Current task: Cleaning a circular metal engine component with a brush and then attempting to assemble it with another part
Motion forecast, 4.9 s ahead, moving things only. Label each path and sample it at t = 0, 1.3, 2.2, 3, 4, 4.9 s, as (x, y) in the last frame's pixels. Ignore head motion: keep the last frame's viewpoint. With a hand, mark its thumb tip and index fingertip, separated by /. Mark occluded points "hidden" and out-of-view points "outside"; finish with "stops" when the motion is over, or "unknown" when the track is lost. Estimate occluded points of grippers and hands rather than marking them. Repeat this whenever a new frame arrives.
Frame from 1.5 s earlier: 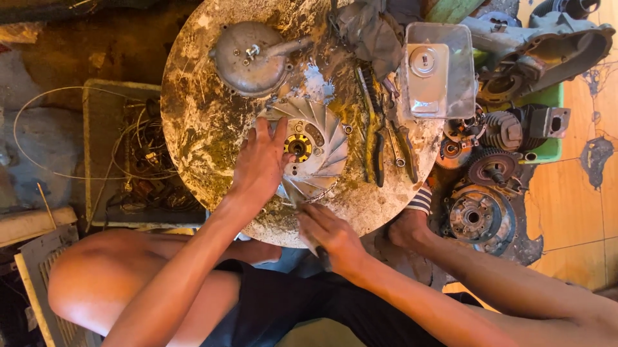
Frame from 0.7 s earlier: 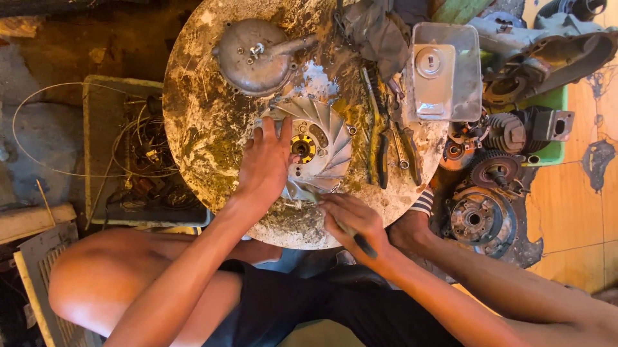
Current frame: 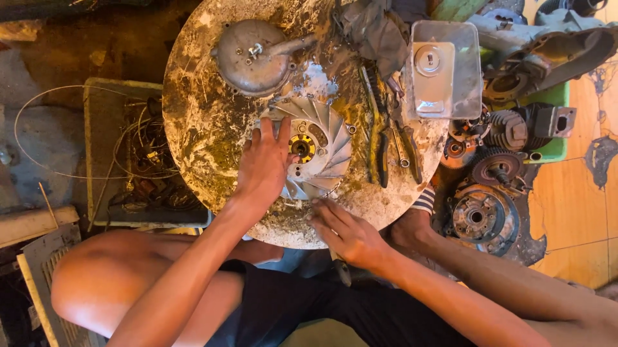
paintbrush with black-tipped handle: (333, 246) (477, 101) (361, 208) (362, 219) (371, 191) (388, 184)
right hand: (316, 227)/(312, 219) (457, 93)/(460, 82) (343, 209)/(333, 198) (344, 218)/(334, 210) (353, 193)/(346, 186) (369, 189)/(361, 184)

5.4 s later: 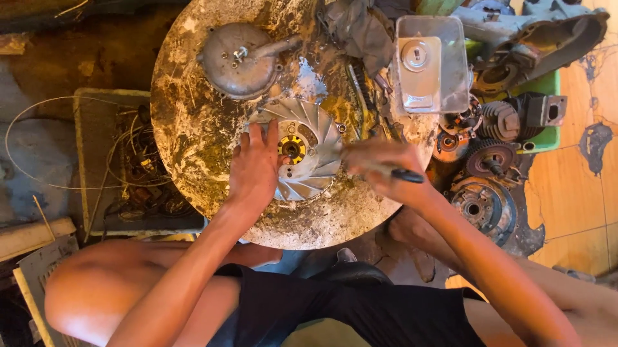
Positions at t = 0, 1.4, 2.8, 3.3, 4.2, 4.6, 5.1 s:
paintbrush with black-tipped handle: (375, 168) (378, 159) (351, 117) (300, 125) (282, 109) (304, 102) (338, 97)
left hand: (279, 159)/(271, 123) (281, 155)/(273, 122) (250, 148)/(252, 125) (244, 160)/(239, 143) (240, 164)/(233, 151) (244, 165)/(235, 152) (256, 164)/(244, 148)
right hand: (353, 166)/(342, 167) (368, 156)/(359, 161) (314, 118)/(316, 116) (287, 128)/(280, 124) (261, 112)/(263, 108) (279, 106)/(282, 103) (311, 97)/(316, 93)

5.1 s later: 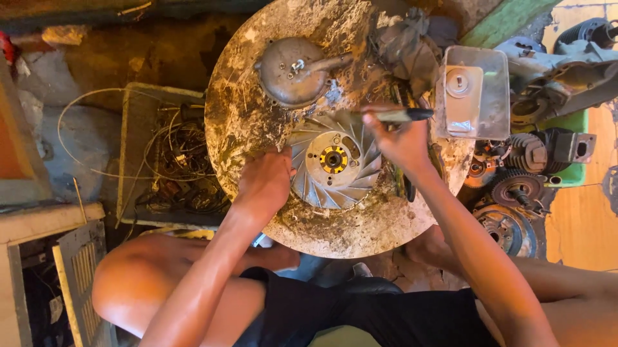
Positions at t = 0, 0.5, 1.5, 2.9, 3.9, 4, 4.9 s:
paintbrush with black-tipped handle: (384, 117) (362, 113) (356, 113) (343, 179) (329, 189) (340, 186) (365, 213)
left hand: (293, 172)/(282, 155) (298, 170)/(286, 156) (304, 173)/(290, 160) (280, 172)/(276, 159) (258, 175)/(266, 160) (267, 175)/(273, 161) (325, 194)/(309, 141)
right hand: (359, 114)/(363, 111) (338, 116)/(349, 117) (334, 118)/(334, 117) (332, 192)/(329, 177) (315, 187)/(309, 183) (328, 188)/(320, 181) (359, 207)/(349, 202)

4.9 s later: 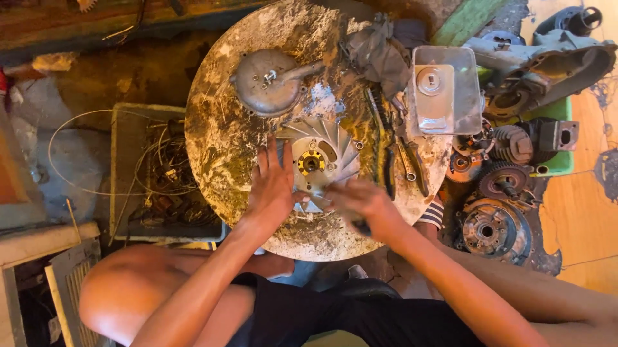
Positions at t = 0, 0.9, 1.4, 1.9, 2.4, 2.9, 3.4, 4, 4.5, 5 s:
paintbrush with black-tipped handle: (343, 212) (360, 208) (374, 196) (381, 144) (373, 129) (389, 168) (390, 169) (387, 170) (399, 172) (384, 195)
right hand: (336, 207)/(326, 203) (343, 207)/(345, 201) (355, 193)/(352, 189) (364, 138)/(363, 137) (358, 123)/(357, 122) (364, 158)/(362, 156) (360, 165)/(362, 166) (374, 165)/(375, 171) (372, 171)/(375, 174) (365, 191)/(363, 197)

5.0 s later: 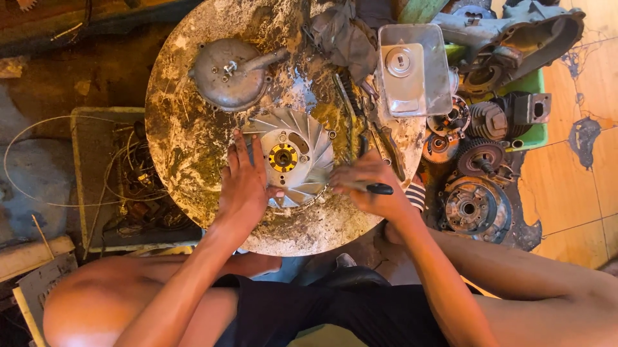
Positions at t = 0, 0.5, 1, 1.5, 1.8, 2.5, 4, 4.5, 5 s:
paintbrush with black-tipped handle: (355, 185) (359, 189) (438, 141) (420, 108) (366, 159) (291, 181) (302, 153) (302, 137) (297, 122)
left hand: (271, 193)/(256, 139) (273, 193)/(255, 140) (275, 194)/(255, 139) (277, 194)/(254, 139) (278, 193)/(253, 140) (282, 191)/(236, 162) (269, 185)/(237, 145) (282, 197)/(239, 143) (284, 197)/(236, 137)
right hand: (336, 183)/(334, 189) (334, 191)/(335, 190) (396, 118)/(398, 121) (406, 103)/(407, 95) (334, 156)/(329, 158) (281, 189)/(276, 177) (288, 160)/(280, 163) (291, 144)/(280, 137) (282, 129)/(277, 124)

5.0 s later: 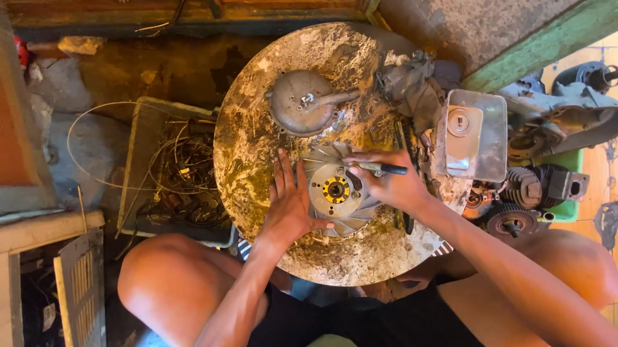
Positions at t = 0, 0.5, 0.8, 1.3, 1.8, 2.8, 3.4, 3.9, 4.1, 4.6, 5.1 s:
finned metal flywheel: (335, 190) (336, 188) (335, 190) (333, 189) (334, 189) (330, 194) (321, 164) (326, 173) stops
paintbrush with black-tipped handle: (367, 166) (426, 161) (380, 152) (369, 153) (377, 151) (376, 155) (366, 141) (433, 140) (503, 129) (510, 148) (488, 152)
left hand: (333, 228)/(300, 163) (366, 235)/(336, 166) (368, 235)/(347, 188) (366, 230)/(348, 193) (363, 236)/(356, 203) (363, 227)/(355, 194) (315, 194)/(315, 160) (307, 168)/(300, 148) (308, 170)/(300, 154) (308, 177)/(300, 155) (295, 170)/(298, 159)
right hand: (351, 168)/(347, 163) (395, 154)/(401, 154) (376, 167)/(381, 176) (362, 168)/(374, 176) (363, 166)/(379, 163) (357, 159)/(371, 169) (337, 146)/(342, 160) (436, 118)/(399, 128) (515, 109)/(466, 120) (494, 149)/(486, 144) (480, 145)/(475, 134)

